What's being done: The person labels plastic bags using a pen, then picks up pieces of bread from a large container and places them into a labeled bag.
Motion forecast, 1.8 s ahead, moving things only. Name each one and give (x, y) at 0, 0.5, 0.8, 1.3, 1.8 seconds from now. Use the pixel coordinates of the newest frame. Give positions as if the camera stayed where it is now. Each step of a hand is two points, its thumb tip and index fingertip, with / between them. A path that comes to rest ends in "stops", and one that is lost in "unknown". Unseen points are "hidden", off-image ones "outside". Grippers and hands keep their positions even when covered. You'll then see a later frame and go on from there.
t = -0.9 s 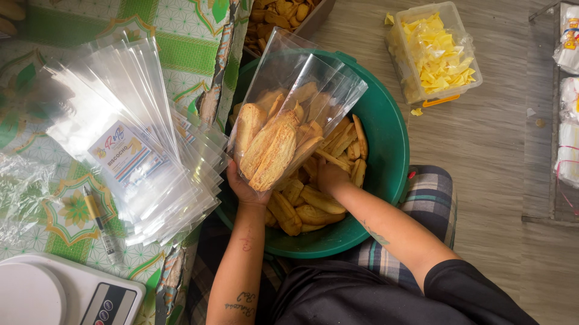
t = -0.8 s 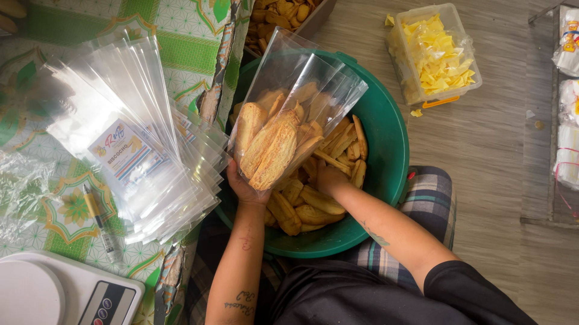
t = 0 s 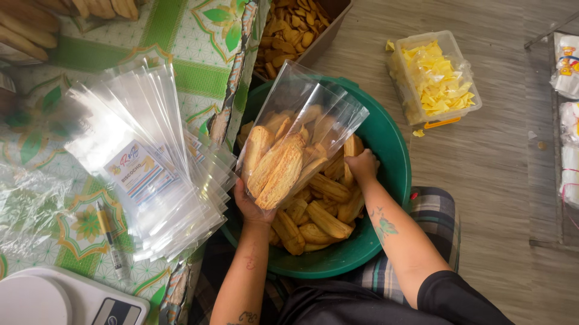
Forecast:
long piece of toasted bread: (350, 155) (344, 165) (337, 163) (333, 170) (320, 184)
right hand: (345, 156)/(364, 151) (341, 164)/(355, 156) (329, 167)/(338, 151) (331, 182)/(330, 166) (319, 203)/(328, 187)

